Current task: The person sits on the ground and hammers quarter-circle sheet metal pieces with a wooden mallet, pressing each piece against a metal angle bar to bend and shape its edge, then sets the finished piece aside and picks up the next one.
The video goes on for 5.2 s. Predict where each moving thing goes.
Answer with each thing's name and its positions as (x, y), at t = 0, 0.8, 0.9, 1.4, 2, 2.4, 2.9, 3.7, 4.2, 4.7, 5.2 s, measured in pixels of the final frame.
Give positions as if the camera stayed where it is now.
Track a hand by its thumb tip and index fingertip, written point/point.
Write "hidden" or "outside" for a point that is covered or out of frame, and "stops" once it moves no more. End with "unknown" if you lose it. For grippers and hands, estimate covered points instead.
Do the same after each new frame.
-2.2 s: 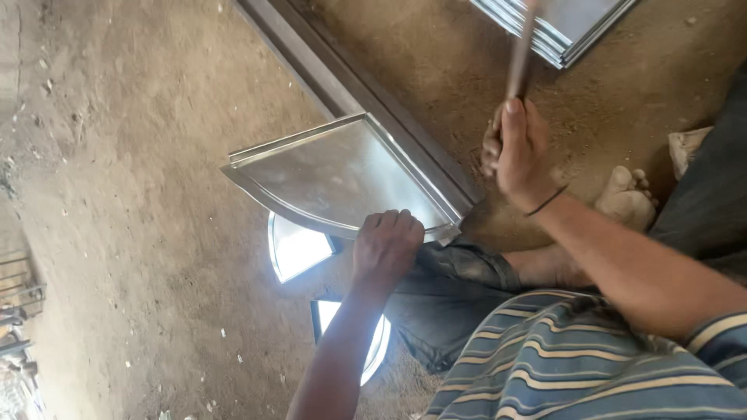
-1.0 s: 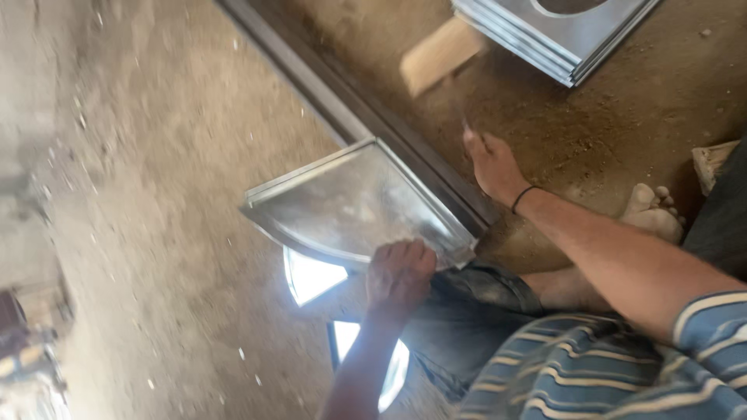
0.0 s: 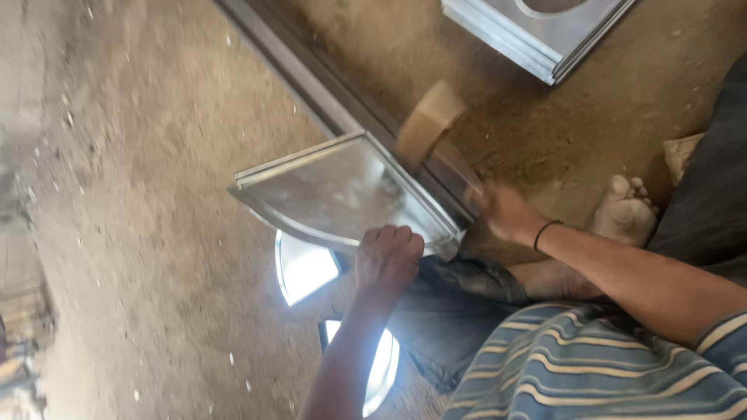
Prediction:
quarter-circle sheet metal piece: (345, 194) (346, 191) (344, 190) (345, 188) (344, 187) (346, 187) (351, 206) (352, 207) (353, 207) (362, 181) (354, 183)
wooden mallet: (431, 127) (533, 70) (442, 127) (516, 72) (562, 116) (487, 176) (494, 106) (452, 73) (429, 119) (513, 176) (493, 179)
left hand: (410, 254)/(412, 253) (409, 243)/(409, 245) (407, 243)/(408, 244) (404, 238)/(407, 242) (405, 236)/(409, 240) (407, 237)/(409, 242) (423, 265)/(426, 268) (429, 276)/(433, 272) (427, 272)/(429, 270) (416, 232)/(412, 200) (344, 220)/(344, 239)
right hand: (480, 175)/(483, 187) (511, 166)/(506, 183) (491, 171)/(489, 182) (512, 183)/(508, 194) (543, 221)/(547, 236) (530, 236)/(537, 247) (511, 194)/(514, 217) (470, 161)/(474, 174) (467, 178)/(476, 189) (534, 239)/(550, 248) (521, 237)/(539, 243)

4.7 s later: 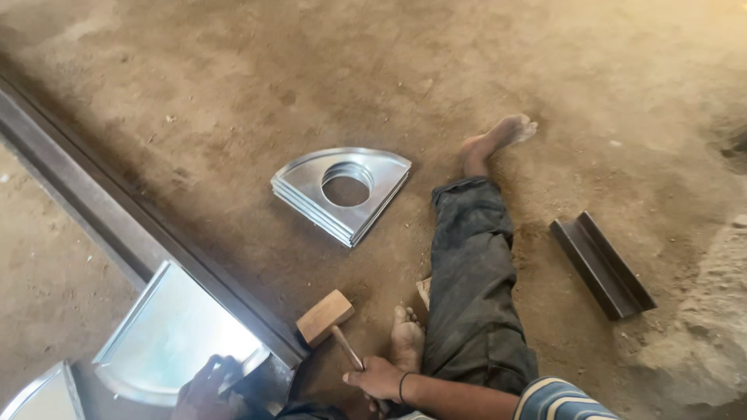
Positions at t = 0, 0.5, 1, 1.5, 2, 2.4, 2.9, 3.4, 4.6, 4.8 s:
quarter-circle sheet metal piece: (175, 336) (159, 344) (147, 334) (145, 335) (113, 380) (128, 362) (124, 364) (124, 360) (146, 323) (151, 328)
wooden mallet: (327, 320) (312, 321) (307, 321) (302, 323) (113, 320) (20, 329) (44, 346) (98, 320) (267, 317) (269, 316)
left hand: (235, 391)/(233, 354) (132, 397)/outside (148, 374)/(143, 379) (131, 386)/(130, 389) outside (98, 410)/(110, 418) (98, 412)/(111, 418) (97, 408)/(113, 415) (139, 360)/(141, 362) (140, 372)/(141, 371)
right hand: (348, 374)/(361, 381) (338, 372)/(352, 374) (334, 371)/(352, 375) (332, 364)/(348, 369) (207, 360)/(227, 356) (139, 366)/(163, 357) (154, 358)/(177, 342) (179, 323)/(194, 315) (305, 314)/(304, 306) (307, 311)/(308, 304)

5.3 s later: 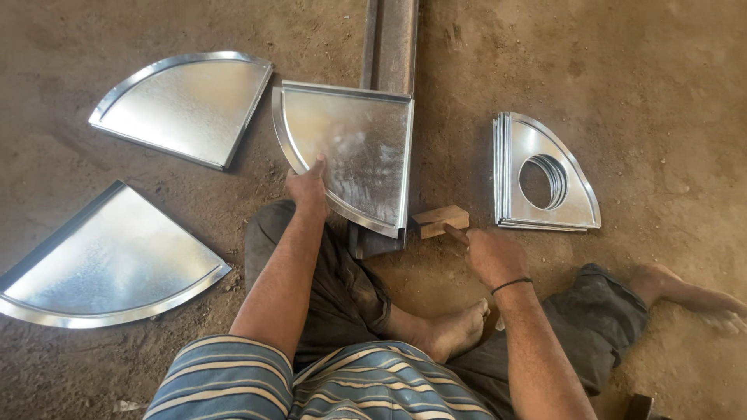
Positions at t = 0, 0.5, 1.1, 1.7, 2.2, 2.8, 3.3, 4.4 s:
wooden mallet: (441, 223) (443, 228) (630, 194) (446, 220) (485, 185) (457, 170) (596, 145) (461, 134)
left hand: (321, 154)/(310, 155) (337, 158)/(304, 170) (337, 162)/(306, 170) (337, 162)/(310, 171) stops
right hand: (472, 247)/(473, 250) (470, 271)/(474, 263) (541, 298)/(520, 291) (468, 281)/(455, 300) (480, 252)/(463, 267) (477, 228)/(464, 241) (525, 217)/(495, 227) (479, 190)/(462, 212)

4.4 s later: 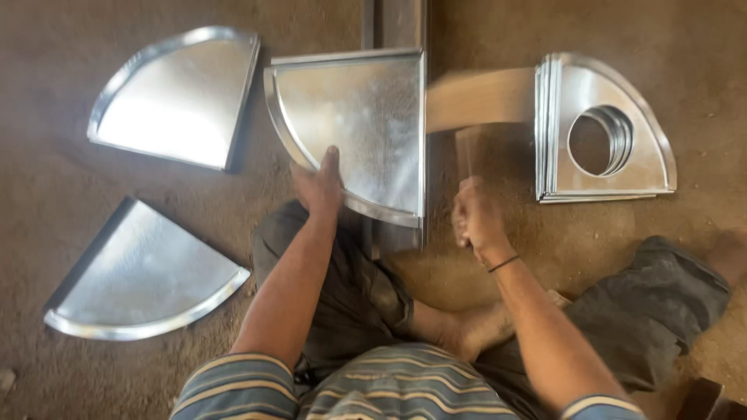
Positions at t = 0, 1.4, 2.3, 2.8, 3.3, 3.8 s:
wooden mallet: (479, 105) (506, 29) (487, 115) (621, 166) (487, 189) (591, 218)
right hand: (503, 177)/(484, 203) (497, 110)/(479, 144) (501, 178)/(481, 206) (533, 232)/(500, 247) (483, 257)/(467, 276) (516, 280)/(487, 293)

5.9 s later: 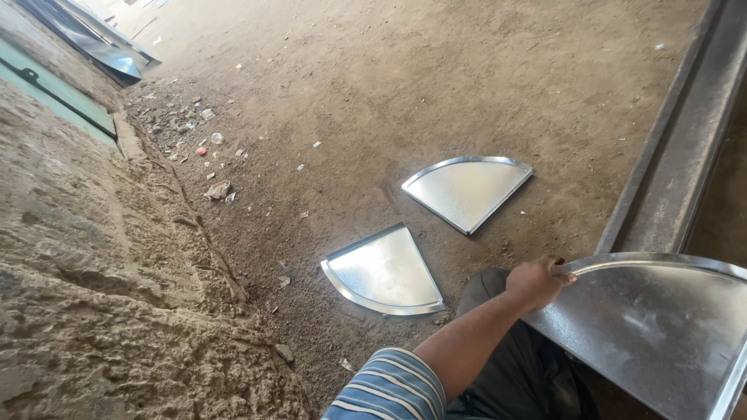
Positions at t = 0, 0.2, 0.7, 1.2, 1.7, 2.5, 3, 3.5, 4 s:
quarter-circle sheet metal piece: (659, 327) (659, 332) (628, 280) (611, 267) (610, 266) (615, 265) stops
wooden mallet: hidden hidden (712, 398) (726, 407) (731, 410) outside outside outside outside
left hand: (576, 279)/(559, 261) (586, 297)/(572, 250) (569, 249)/(557, 226) (556, 247)/(546, 220) (559, 251)/(549, 217) (562, 272)/(562, 225) stops

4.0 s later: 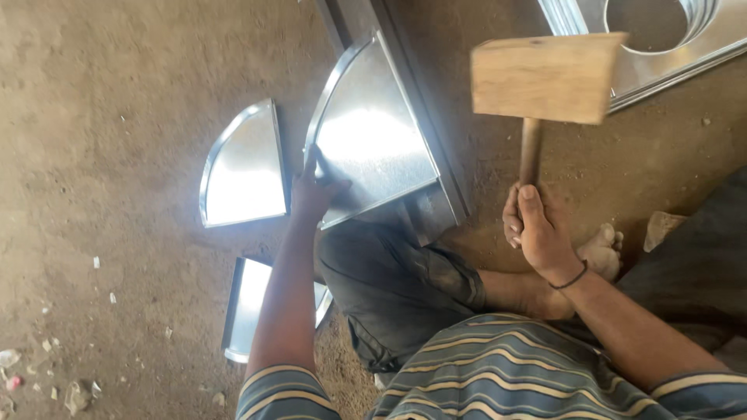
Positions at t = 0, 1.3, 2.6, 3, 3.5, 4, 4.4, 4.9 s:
wooden mallet: (543, 84) (441, 76) (498, 7) outside outside (421, 41) (474, 19) (543, 45)
right hand: (530, 183)/(512, 202) (482, 156)/(489, 178) (459, 60)/(459, 95) (458, 50)/(455, 83) (481, 50)/(471, 86) (472, 102)/(474, 135) (493, 116)/(489, 147) (509, 140)/(499, 175)

